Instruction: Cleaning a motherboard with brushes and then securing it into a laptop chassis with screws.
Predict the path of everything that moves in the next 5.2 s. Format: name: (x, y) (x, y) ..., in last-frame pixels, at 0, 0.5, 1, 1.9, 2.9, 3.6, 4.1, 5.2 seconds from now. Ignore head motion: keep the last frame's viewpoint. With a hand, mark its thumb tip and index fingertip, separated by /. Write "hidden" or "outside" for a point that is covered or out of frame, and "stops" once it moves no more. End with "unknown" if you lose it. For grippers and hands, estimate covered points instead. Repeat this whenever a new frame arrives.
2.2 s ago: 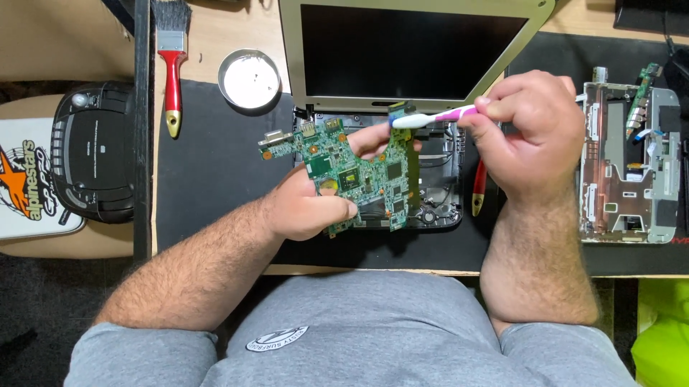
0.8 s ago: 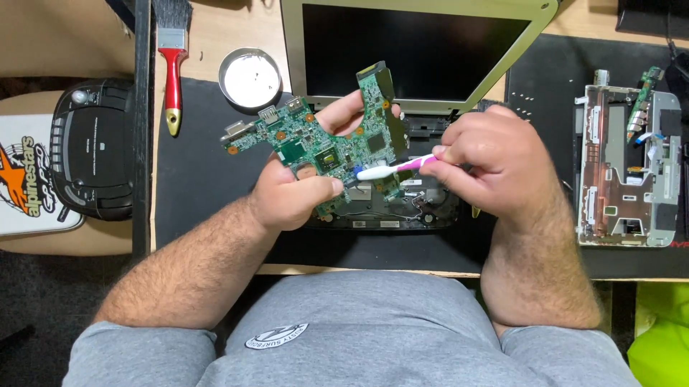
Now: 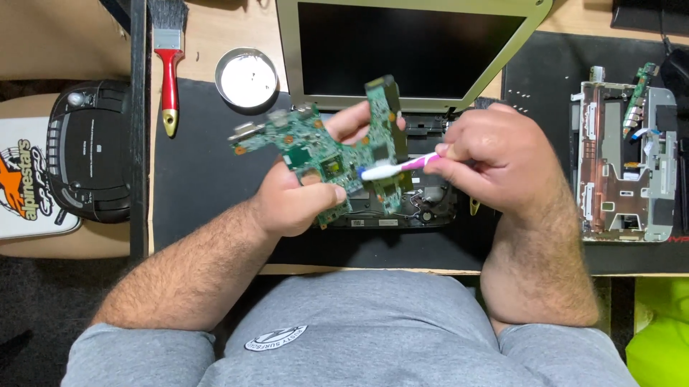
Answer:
green laptop motherboard: (338, 160) (331, 151) (322, 140) (323, 150) (367, 198) (353, 191) (353, 191) (350, 205)
pink and white toothbrush: (418, 162) (431, 159) (429, 157) (451, 248) (564, 185) (533, 169) stops
red-handled paintbrush: (475, 204) (475, 204) (475, 204) (475, 204) (475, 204) (485, 163) (525, 167) (299, 302)
left hand: (348, 192)/(379, 104) (339, 184)/(360, 96) (330, 172)/(348, 82) (314, 180)/(348, 87) (344, 200)/(401, 139) (321, 176)/(397, 129) (310, 161)/(398, 132) (300, 171)/(413, 143)
right hand: (426, 164)/(447, 169) (437, 160)/(452, 167) (439, 154)/(461, 161) (456, 238)/(472, 238) (551, 212)/(551, 198) (469, 179)/(477, 163) (529, 187)/(519, 172) (439, 217)/(429, 219)

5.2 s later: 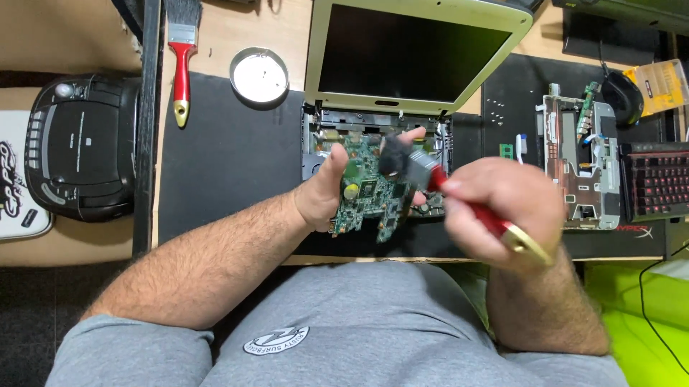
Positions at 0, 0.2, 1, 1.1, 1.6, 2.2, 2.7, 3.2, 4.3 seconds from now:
green laptop motherboard: (371, 187) (362, 212) (369, 196) (373, 195) (371, 195) (358, 178) (347, 170) (352, 174) (356, 176)
red-handled paintbrush: (444, 185) (426, 209) (438, 200) (455, 197) (483, 182) (395, 251) (419, 207) (415, 215) (417, 224)
left hand: (335, 151)/(422, 135) (331, 164)/(424, 142) (379, 220)/(433, 166) (382, 217)/(427, 163) (328, 170)/(424, 149) (305, 143)/(403, 108) (292, 138)/(388, 95) (308, 171)/(387, 96) (307, 168)/(391, 100)
right hand: (455, 191)/(447, 193) (435, 226)/(431, 211) (446, 226)/(441, 218) (466, 206)/(460, 212) (487, 208)/(491, 190) (407, 263)/(401, 264) (430, 227)/(421, 218) (416, 231)/(422, 229) (424, 242)/(430, 246)

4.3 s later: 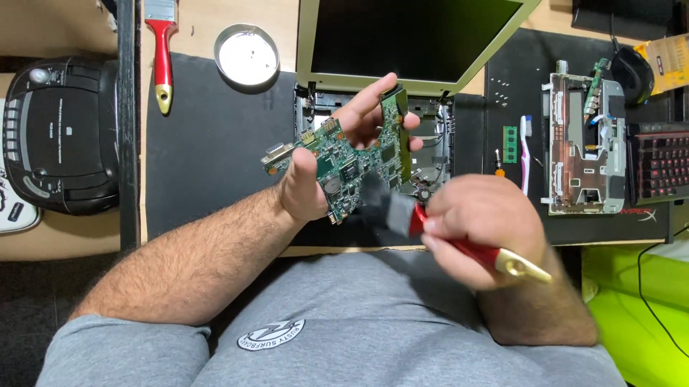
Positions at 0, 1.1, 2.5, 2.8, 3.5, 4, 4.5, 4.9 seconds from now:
green laptop motherboard: (353, 164) (354, 168) (341, 149) (343, 151) (355, 170) (357, 165) (357, 166) (364, 174)
red-handled paintbrush: (422, 221) (438, 196) (458, 205) (465, 201) (474, 184) (437, 252) (449, 245) (456, 224)
left hand: (299, 157)/(392, 80) (293, 141)/(397, 87) (252, 109)/(375, 64) (260, 113)/(382, 67) (282, 127)/(411, 97) (280, 125)/(403, 89) (288, 127)/(413, 90) (309, 143)/(420, 107)
right hand: (426, 233)/(432, 238) (437, 212)/(445, 216) (455, 225)/(459, 222) (463, 223)/(469, 211) (471, 203)/(483, 197) (446, 265)/(459, 274) (455, 265)/(459, 260) (466, 245)/(458, 243)

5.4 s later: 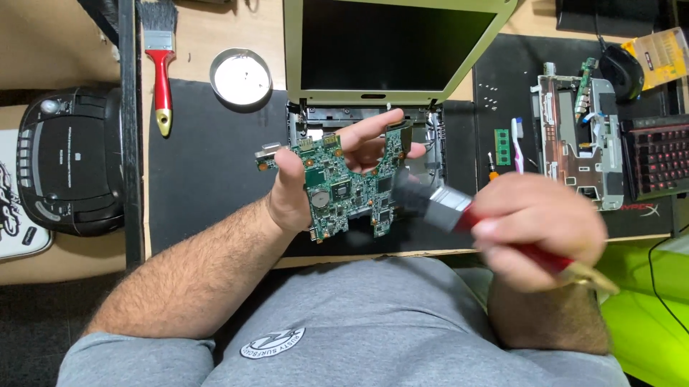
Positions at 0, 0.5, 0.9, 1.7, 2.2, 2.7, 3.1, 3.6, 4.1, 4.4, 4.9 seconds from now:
green laptop motherboard: (348, 186) (352, 188) (339, 180) (370, 179) (351, 175) (374, 176) (378, 173) (360, 182) (361, 173) (363, 169) (366, 169)
red-handled paintbrush: (472, 219) (455, 231) (386, 217) (459, 148) (474, 161) (402, 221) (402, 216) (404, 231) (380, 235) (388, 221) (399, 219)
left hand: (281, 160)/(401, 118) (292, 167)/(406, 122) (301, 203)/(377, 109) (304, 180)/(413, 124) (272, 155)/(408, 138) (306, 151)/(412, 151) (310, 149)/(412, 151) (305, 160)/(399, 136) (291, 150)/(392, 129) (291, 142)/(394, 130) (300, 142)/(394, 128)
right hand: (491, 248)/(476, 233) (467, 252)/(448, 246) (346, 255)/(363, 232) (419, 195)/(451, 162) (472, 198)/(477, 159) (418, 246)/(405, 230) (418, 242)/(405, 229) (403, 248)/(410, 240) (380, 257)/(387, 255) (394, 247)/(390, 238) (413, 249)/(403, 236)

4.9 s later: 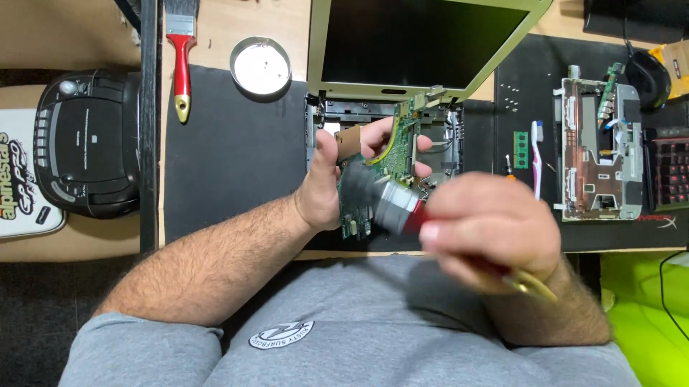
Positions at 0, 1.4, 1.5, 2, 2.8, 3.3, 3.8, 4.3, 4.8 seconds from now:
green laptop motherboard: (385, 167) (377, 173) (376, 172) (370, 171) (364, 168) (365, 162) (369, 163) (380, 177) (375, 183)
red-handled paintbrush: (420, 219) (407, 257) (415, 238) (460, 182) (453, 189) (472, 185) (500, 186) (447, 230) (450, 206)
left hand: (321, 135)/(415, 126) (318, 133)/(414, 133) (315, 132)/(414, 131) (306, 140)/(422, 120) (295, 142)/(423, 122) (283, 138)/(404, 105) (287, 131)/(411, 112) (322, 140)/(426, 132) (316, 142)/(428, 136)
right hand: (433, 250)/(423, 236) (418, 287)/(428, 281) (425, 262)/(417, 260) (457, 184)/(465, 199) (447, 209)/(458, 206) (463, 193)/(475, 206) (496, 197)/(499, 201) (443, 246)/(464, 262) (440, 234)/(451, 218)

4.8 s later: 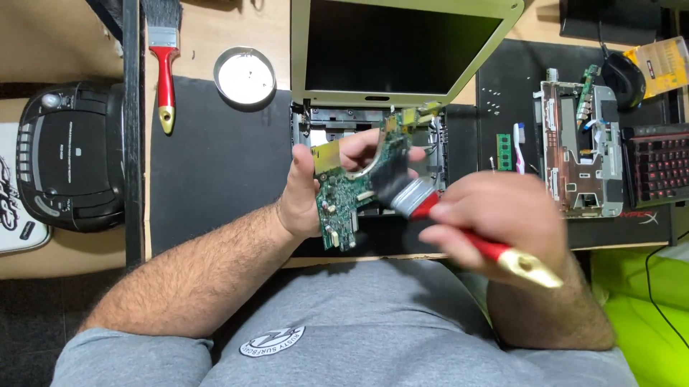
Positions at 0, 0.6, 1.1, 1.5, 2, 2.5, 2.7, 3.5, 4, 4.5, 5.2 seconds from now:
green laptop motherboard: (357, 188) (363, 186) (357, 197) (362, 193) (358, 194) (357, 181) (359, 183) (364, 188) (343, 168) (353, 162) (350, 165)
red-handled paintbrush: (433, 209) (431, 229) (450, 201) (485, 167) (480, 182) (468, 199) (450, 244) (447, 222) (555, 184) (584, 133) (462, 109)
left hand: (296, 151)/(408, 140) (304, 163)/(404, 141) (311, 173)/(406, 149) (301, 176)/(418, 148) (298, 172)/(415, 154) (279, 141)/(403, 141) (282, 143)/(407, 141) (302, 142)/(410, 145) (263, 140)/(379, 118) (275, 143)/(378, 113) (278, 141)/(379, 113)
right hand: (425, 237)/(435, 220) (432, 247)/(436, 244) (465, 231)/(459, 231) (497, 176)/(496, 197) (476, 198)/(486, 199) (460, 225)/(467, 215) (463, 268)/(457, 262) (448, 237)/(474, 259) (548, 217)/(541, 217) (554, 186)/(571, 138) (447, 140)/(459, 114)

